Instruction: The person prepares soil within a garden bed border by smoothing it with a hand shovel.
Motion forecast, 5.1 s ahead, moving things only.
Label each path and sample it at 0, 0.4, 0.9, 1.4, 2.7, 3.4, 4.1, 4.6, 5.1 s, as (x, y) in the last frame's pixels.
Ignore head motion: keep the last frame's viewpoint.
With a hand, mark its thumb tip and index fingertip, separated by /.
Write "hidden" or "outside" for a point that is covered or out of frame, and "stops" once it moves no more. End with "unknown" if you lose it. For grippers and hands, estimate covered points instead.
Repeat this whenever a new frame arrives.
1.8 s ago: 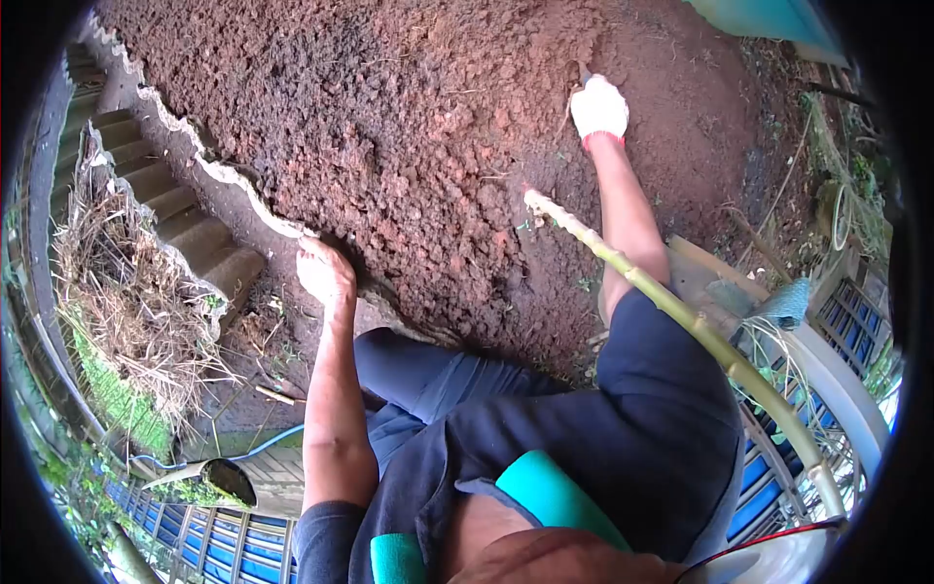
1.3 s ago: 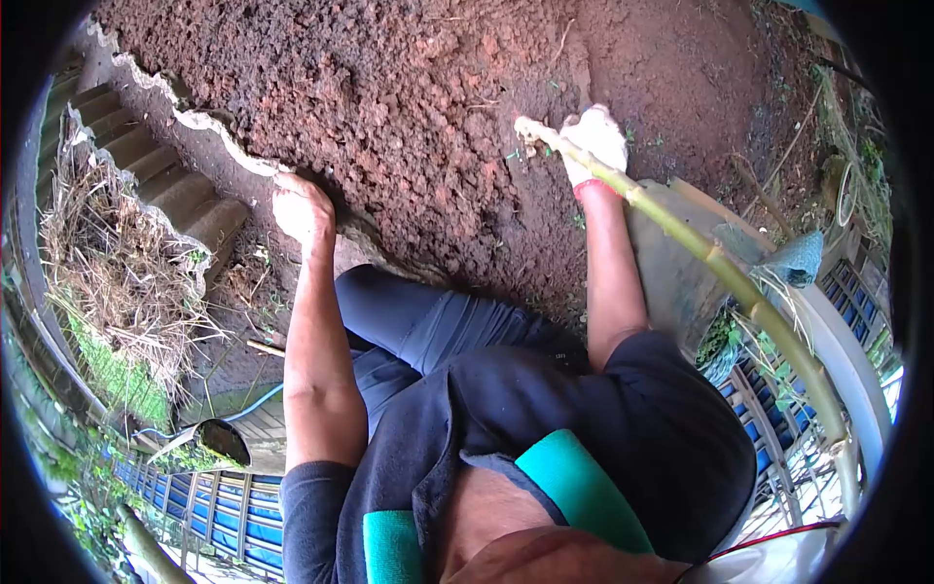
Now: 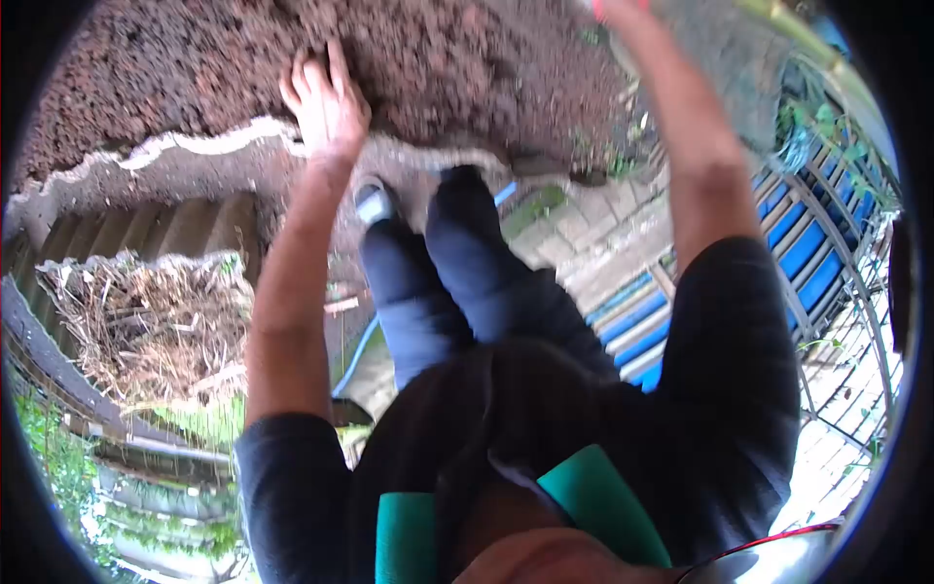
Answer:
muddy hand shovel: hidden outside (594, 8) hidden (566, 24) (576, 43) (573, 20) outside outside
left hand: (348, 83)/(333, 37) (333, 76)/(318, 42) (447, 8)/outside outside outside outside outside stops
right hand: outside outside (597, 50)/(606, 43) outside (571, 47)/(598, 63) (581, 64)/(598, 74) (569, 30)/(581, 32) (569, 1)/(583, 1) outside

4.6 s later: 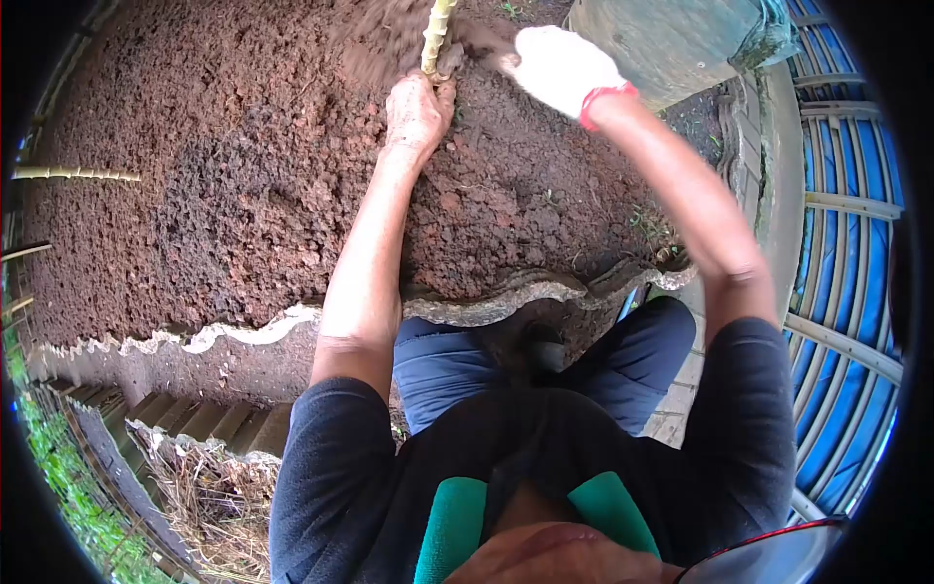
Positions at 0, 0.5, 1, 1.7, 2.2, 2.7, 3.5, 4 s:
muddy hand shovel: (493, 53) (502, 55) (510, 58) (532, 96) (545, 84) (560, 72) (518, 83) (546, 76)
left hand: (449, 86)/(425, 87) (448, 82)/(427, 81) (451, 66)/(421, 65) (439, 60)/(418, 72) (441, 55)/(417, 73) (437, 59)/(420, 69) stops
right hand: (511, 67)/(529, 63) (426, 49)/(442, 37) (533, 73)/(545, 66) (561, 130)/(577, 125) (438, 32)/(442, 32) (583, 93)/(596, 89) (546, 89)/(562, 81) (587, 98)/(600, 63)

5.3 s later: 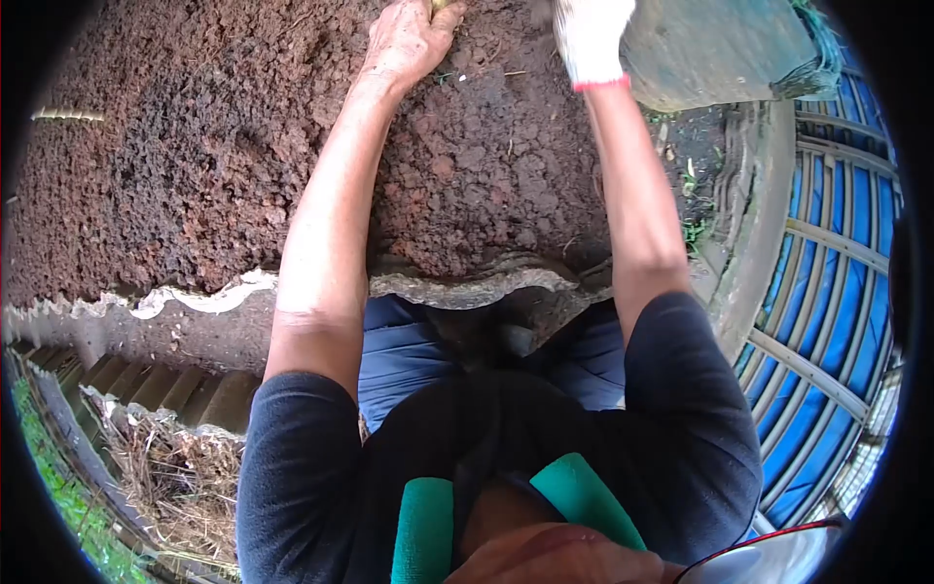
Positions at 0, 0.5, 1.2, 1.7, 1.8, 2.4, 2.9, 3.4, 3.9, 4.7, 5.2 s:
muddy hand shovel: (543, 12) (558, 29) (584, 64) (575, 64) (601, 72) (634, 96) (595, 72) (554, 26) (564, 30) (587, 42) (570, 25)
right hand: outside outside outside (552, 46)/(547, 48) (593, 47)/(580, 49) (699, 34)/(689, 32) (611, 22)/(597, 19) outside outside (571, 15)/(561, 16) (541, 15)/(551, 17)

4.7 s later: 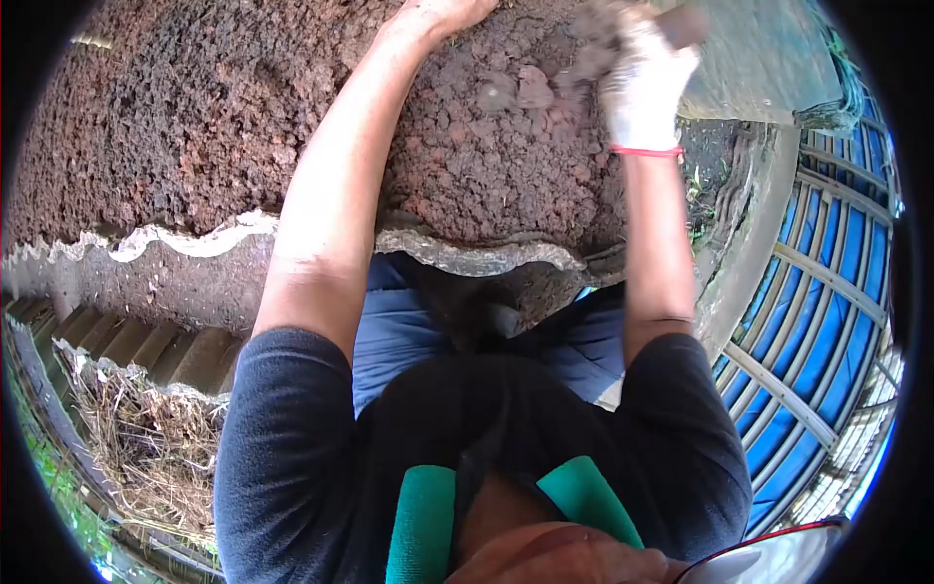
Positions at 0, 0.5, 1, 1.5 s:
muddy hand shovel: (642, 35) (616, 17) (595, 15) hidden
right hand: (633, 7)/(621, 6) (591, 3)/(599, 7) (563, 17)/(560, 15) unknown

